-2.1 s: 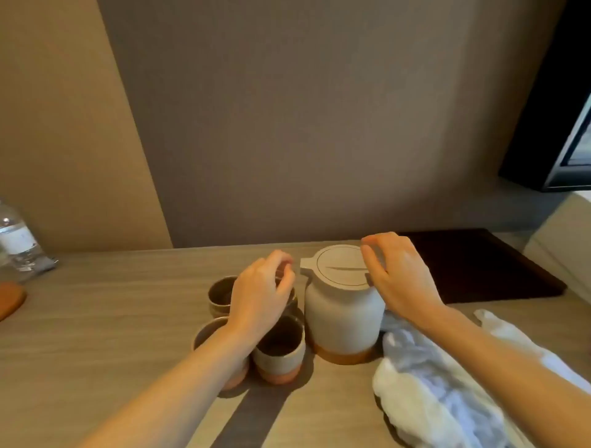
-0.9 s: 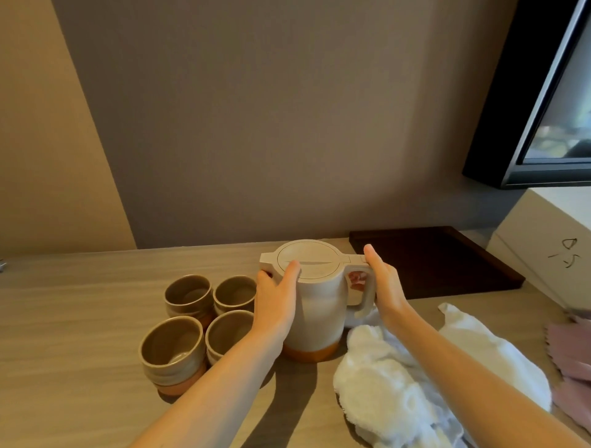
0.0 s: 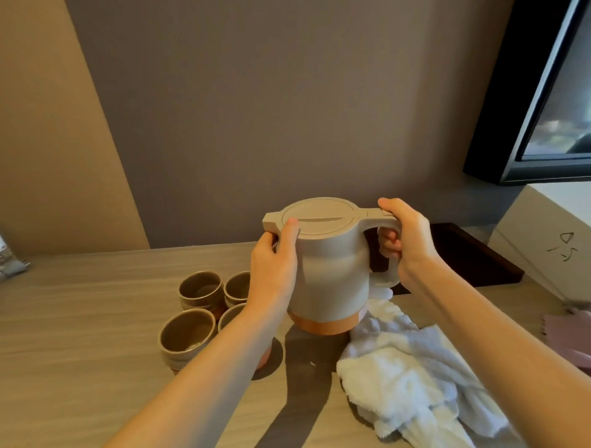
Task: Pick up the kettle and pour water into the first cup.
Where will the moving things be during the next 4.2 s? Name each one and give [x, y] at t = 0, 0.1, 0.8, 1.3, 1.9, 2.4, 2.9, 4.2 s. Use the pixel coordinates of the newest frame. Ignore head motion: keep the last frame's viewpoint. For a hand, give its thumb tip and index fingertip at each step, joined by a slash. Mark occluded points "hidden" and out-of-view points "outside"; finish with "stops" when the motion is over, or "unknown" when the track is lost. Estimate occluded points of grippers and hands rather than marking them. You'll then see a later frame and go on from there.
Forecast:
beige kettle with orange base: [327, 266] [325, 271] [319, 315] [305, 345] [325, 358] [350, 350] [347, 350] [309, 349]
ceramic cup with orange base: [236, 326] [236, 326] [246, 343] [240, 342] [245, 341] [245, 329] [236, 333] [178, 360]
left hand: [290, 219]/[291, 224] [281, 220]/[287, 224] [268, 341]/[228, 310] [263, 345]/[229, 308] [267, 343]/[235, 307] [270, 335]/[235, 287] [267, 330]/[230, 284] [234, 353]/[190, 292]
right hand: [380, 202]/[380, 224] [382, 204]/[384, 227] [384, 236]/[384, 262] [374, 270]/[372, 296] [389, 283]/[391, 313] [413, 277]/[416, 303] [404, 273]/[401, 299] [346, 246]/[345, 272]

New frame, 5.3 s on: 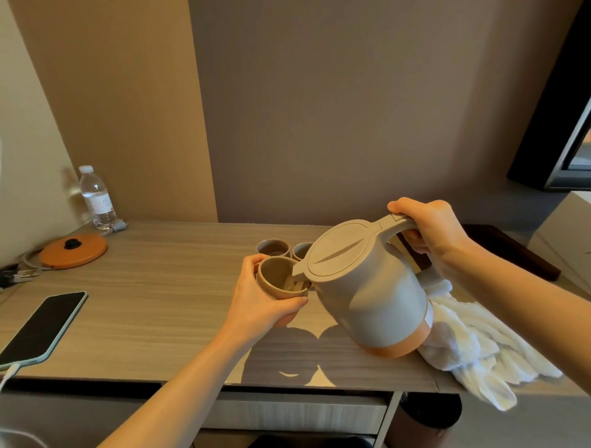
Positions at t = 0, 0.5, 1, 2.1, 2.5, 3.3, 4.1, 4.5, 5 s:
beige kettle with orange base: [369, 289] [367, 290] [367, 291] [364, 290] [364, 291] [365, 290] [358, 289] [364, 294] [387, 301]
ceramic cup with orange base: [282, 290] [281, 293] [281, 297] [282, 302] [281, 302] [284, 303] [279, 284] [287, 280] [312, 276]
left hand: [312, 301]/[274, 254] [311, 303]/[273, 258] [311, 307]/[272, 263] [309, 309]/[270, 268] [309, 307]/[270, 267] [312, 308]/[273, 269] [309, 285]/[273, 249] [321, 278]/[285, 245] [343, 276]/[309, 244]
right hand: [388, 205]/[403, 228] [382, 204]/[399, 227] [378, 203]/[397, 227] [373, 203]/[394, 225] [374, 205]/[396, 225] [373, 205]/[393, 226] [404, 216]/[413, 238] [422, 241]/[422, 259] [447, 259]/[447, 275]

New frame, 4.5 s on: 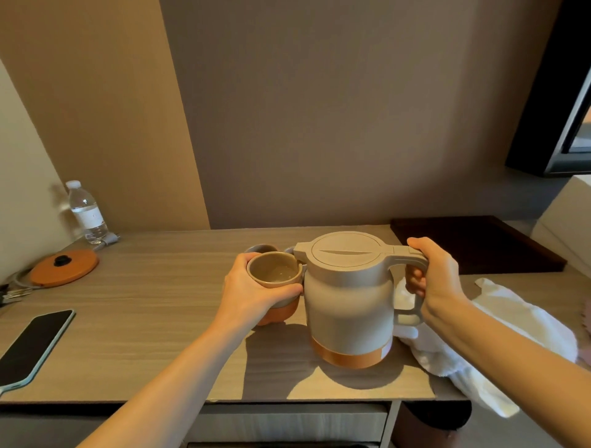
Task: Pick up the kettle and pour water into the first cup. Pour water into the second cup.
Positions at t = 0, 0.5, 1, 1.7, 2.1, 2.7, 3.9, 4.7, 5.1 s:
beige kettle with orange base: [349, 300] [375, 306] [380, 297] [376, 297] [375, 298] [368, 300] [340, 303] [344, 313] [346, 319]
ceramic cup with orange base: [275, 286] [314, 277] [320, 284] [312, 285] [309, 286] [285, 295] stops
ceramic cup with orange base: [250, 284] [250, 284] [250, 284] [250, 284] [250, 284] [260, 292] [239, 294] [244, 295] [246, 303]
left hand: [303, 285]/[266, 252] [328, 281]/[293, 249] [333, 293]/[297, 257] [327, 293]/[287, 271] [317, 298]/[291, 265] [279, 307]/[234, 266] [274, 304]/[239, 262] [281, 319]/[258, 263] [284, 328]/[262, 271]
right hand: [408, 240]/[408, 260] [437, 257]/[437, 275] [439, 247]/[434, 265] [433, 247]/[431, 267] [429, 247]/[428, 267] [419, 244]/[416, 262] [380, 220]/[381, 242] [366, 227]/[367, 251] [363, 230]/[364, 253]

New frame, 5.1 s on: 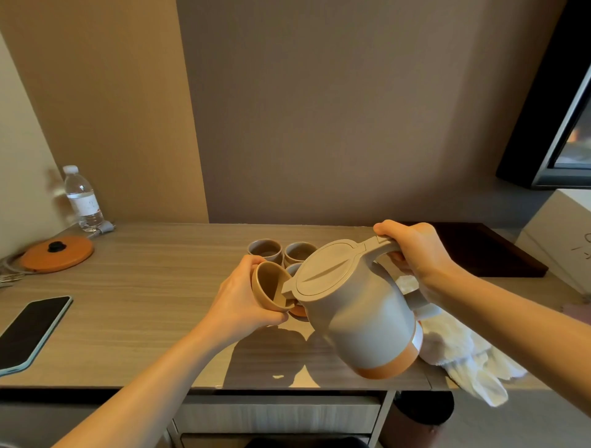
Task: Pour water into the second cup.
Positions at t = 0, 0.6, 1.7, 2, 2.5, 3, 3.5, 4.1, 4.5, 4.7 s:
ceramic cup with orange base: [267, 290] [271, 301] [274, 311] stops
left hand: [294, 317]/[274, 262] [297, 328]/[277, 273] [298, 337]/[280, 286] [300, 340]/[280, 288] [299, 336]/[279, 285] [303, 331]/[281, 282] [304, 329]/[279, 280] stops
right hand: [375, 226]/[375, 249] [370, 233]/[376, 258] [359, 236]/[370, 261] [358, 238]/[372, 262] [357, 234]/[372, 255] [357, 224]/[377, 246] [356, 222]/[372, 246] [355, 221]/[372, 242] [353, 218]/[368, 241] [352, 218]/[367, 240]

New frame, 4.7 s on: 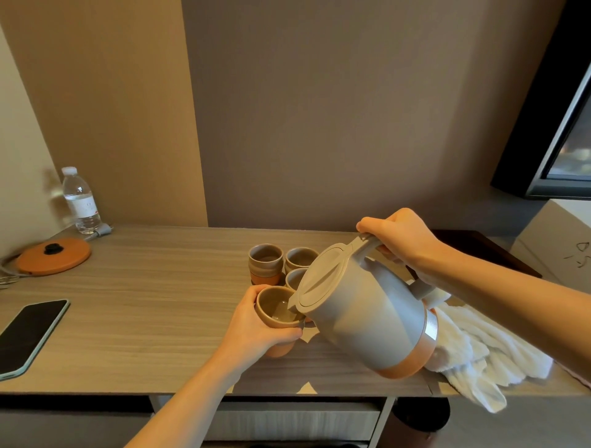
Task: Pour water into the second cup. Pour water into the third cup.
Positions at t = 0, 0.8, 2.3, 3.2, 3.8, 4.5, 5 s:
beige kettle with orange base: [365, 310] [358, 295] [376, 293] [383, 279] [378, 281] [377, 275] [367, 270]
ceramic cup with orange base: [280, 319] [274, 288] [265, 293] stops
ceramic cup with orange base: [301, 260] [301, 260] [301, 260] [308, 259] [307, 260] [299, 226] [275, 247]
left hand: [306, 333]/[280, 288] [302, 295]/[267, 260] [288, 299]/[250, 277] [323, 263]/[294, 241] [321, 265]/[297, 260] [313, 224]/[285, 198] [293, 237]/[256, 206]
right hand: [357, 225]/[371, 248] [391, 216]/[394, 237] [420, 227]/[412, 247] [429, 219]/[420, 233] [419, 225]/[412, 243] [423, 220]/[416, 235] [418, 207]/[412, 226]

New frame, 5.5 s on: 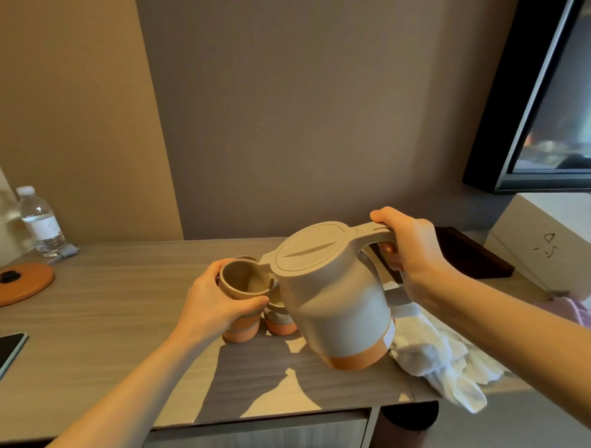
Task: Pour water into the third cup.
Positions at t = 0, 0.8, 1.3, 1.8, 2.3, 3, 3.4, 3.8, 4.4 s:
beige kettle with orange base: [333, 296] [336, 315] [343, 320] [347, 321] stops
ceramic cup with orange base: [245, 290] [245, 300] [254, 309] [259, 315] [258, 318] [258, 331] [259, 333] [262, 336] [263, 339]
left hand: [269, 304]/[245, 263] [272, 324]/[251, 268] [279, 336]/[261, 278] [283, 341]/[268, 287] [282, 344]/[262, 289] [286, 353]/[263, 301] [289, 354]/[263, 305] stops
right hand: [372, 213]/[374, 236] [350, 228]/[351, 253] [347, 232]/[363, 261] [343, 236]/[361, 259] [339, 237]/[357, 261] [336, 238]/[353, 265] [335, 239]/[357, 264] [332, 238]/[354, 261] [330, 239]/[353, 260]

